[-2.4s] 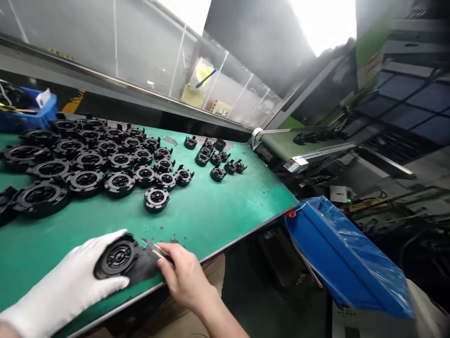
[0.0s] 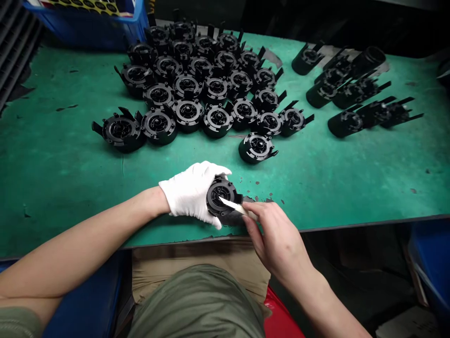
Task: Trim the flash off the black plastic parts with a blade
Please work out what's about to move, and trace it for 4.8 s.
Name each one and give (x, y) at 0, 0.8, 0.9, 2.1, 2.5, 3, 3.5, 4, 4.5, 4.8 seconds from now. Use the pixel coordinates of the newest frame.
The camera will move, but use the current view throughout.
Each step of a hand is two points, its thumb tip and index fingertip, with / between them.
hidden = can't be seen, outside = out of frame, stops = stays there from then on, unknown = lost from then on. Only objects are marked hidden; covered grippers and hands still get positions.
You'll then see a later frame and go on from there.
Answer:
slim metal trimming knife: (243, 210) (238, 218) (239, 219) (238, 214) (239, 213) (248, 209) (254, 219) (248, 224) (242, 208) (240, 207)
left hand: (220, 229)/(227, 176) (226, 228)/(218, 201) (227, 230)/(217, 201) (222, 229)/(214, 201) (221, 229)/(215, 202) (221, 226)/(217, 197) (218, 225)/(220, 179) (218, 227)/(228, 175) (221, 220)/(224, 174) (224, 220)/(223, 179)
right hand: (246, 218)/(242, 208) (242, 225)/(238, 215) (244, 226)/(238, 216) (246, 221)/(241, 213) (244, 222)/(240, 214) (253, 219)/(248, 209) (251, 227)/(249, 208) (249, 234)/(245, 216) (246, 218)/(243, 207) (242, 216)/(241, 211)

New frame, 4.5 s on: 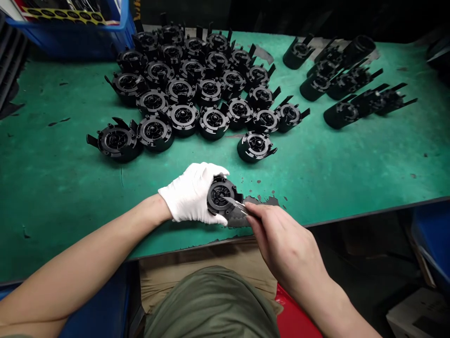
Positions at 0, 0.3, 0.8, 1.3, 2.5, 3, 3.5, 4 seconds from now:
slim metal trimming knife: (245, 209) (243, 209) (241, 208) (250, 201) (247, 194) (246, 194) (251, 188) (248, 190)
left hand: (225, 223)/(225, 176) (229, 223)/(224, 181) (229, 223)/(224, 180) (225, 222)/(229, 179) (227, 224)/(229, 188) (227, 224)/(229, 189) (222, 221)/(234, 179) (218, 220)/(236, 176)
right hand: (250, 219)/(247, 209) (247, 218)/(245, 212) (243, 216)/(241, 214) (254, 209)/(251, 202) (254, 198)/(251, 195) (258, 195)/(251, 195) (256, 192)/(251, 189) (252, 192)/(246, 189)

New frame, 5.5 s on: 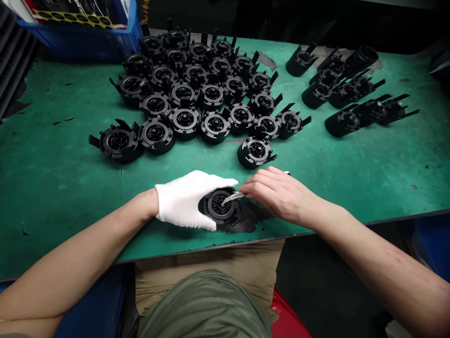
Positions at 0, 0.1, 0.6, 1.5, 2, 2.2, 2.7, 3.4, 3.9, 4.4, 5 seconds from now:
slim metal trimming knife: (245, 193) (246, 194) (246, 199) (246, 212) (244, 210) (244, 210) (245, 212) (246, 213) (248, 224) (241, 217) (243, 211)
left hand: (214, 222)/(236, 186) (213, 226)/(235, 190) (213, 226)/(233, 193) (221, 234)/(223, 192) (223, 230)/(225, 191) (223, 230)/(225, 192) (225, 230)/(227, 201) (224, 230)/(225, 207) (224, 235)/(220, 201) stops
right hand: (248, 194)/(241, 193) (249, 194)/(241, 193) (252, 200)/(244, 200) (248, 222)/(243, 214) (248, 218)/(244, 212) (248, 218)/(243, 212) (248, 220)/(242, 213) (249, 221)/(244, 214) (247, 230)/(246, 222) (246, 225)/(243, 218) (249, 220)/(244, 213)

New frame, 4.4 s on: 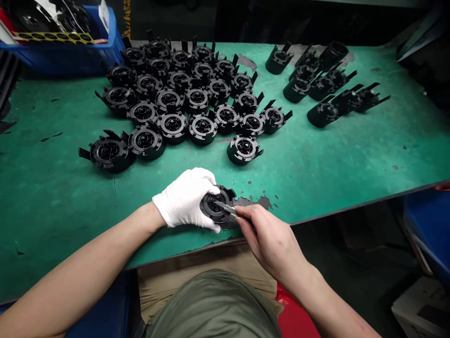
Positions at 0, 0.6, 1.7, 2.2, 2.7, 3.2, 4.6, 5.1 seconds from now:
slim metal trimming knife: (236, 212) (237, 206) (239, 205) (240, 208) (239, 205) (239, 205) (239, 198) (236, 198)
left hand: (222, 233)/(214, 201) (220, 232)/(213, 200) (219, 233)/(213, 199) (218, 233)/(216, 197) (217, 231)/(214, 197) (218, 232)/(214, 196) (221, 233)/(223, 194) (220, 232)/(223, 192)
right hand: (241, 220)/(238, 214) (243, 214)/(238, 209) (242, 211)/(237, 205) (245, 211)/(238, 207) (244, 211)/(237, 206) (243, 212)/(237, 206) (266, 199)/(257, 209) (256, 199)/(254, 210)

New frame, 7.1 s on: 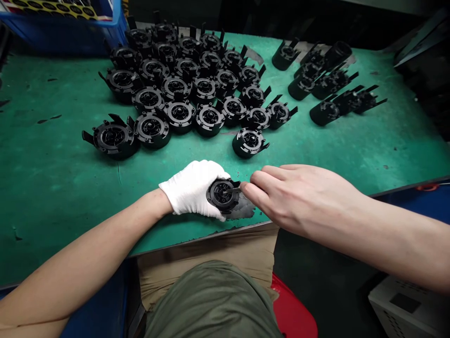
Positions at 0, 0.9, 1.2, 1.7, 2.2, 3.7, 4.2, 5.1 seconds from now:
slim metal trimming knife: (243, 190) (250, 191) (247, 198) (248, 201) (246, 213) (249, 213) (242, 211) (247, 211)
left hand: (226, 219)/(224, 188) (226, 220)/(226, 189) (228, 222)/(227, 189) (225, 224)/(227, 185) (226, 227)/(218, 186) (230, 221)/(230, 175) (226, 225)/(224, 181) (228, 225)/(226, 182)
right hand: (260, 190)/(259, 199) (268, 191)/(261, 199) (253, 205)/(249, 199) (253, 210)/(249, 202) (247, 219)/(244, 204) (255, 224)/(247, 208) (249, 223)/(242, 208) (254, 221)/(244, 207)

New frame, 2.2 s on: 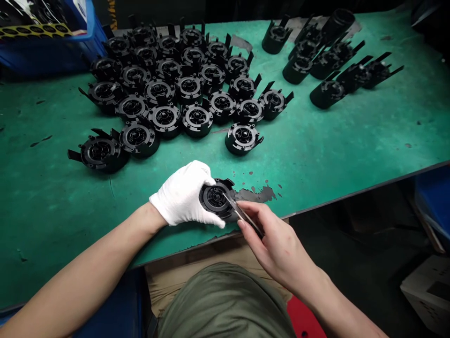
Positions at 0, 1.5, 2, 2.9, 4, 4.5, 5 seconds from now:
left hand: (224, 232)/(212, 189) (227, 224)/(222, 176) (225, 229)/(217, 184) (226, 229)/(219, 184) (225, 221)/(220, 181) (224, 221)/(220, 181) (224, 221)/(223, 179)
right hand: (245, 222)/(239, 206) (253, 227)/(243, 211) (246, 226)/(237, 211) (251, 223)/(239, 210) (253, 221)/(245, 207) (260, 221)/(238, 207) (253, 221)/(240, 206)

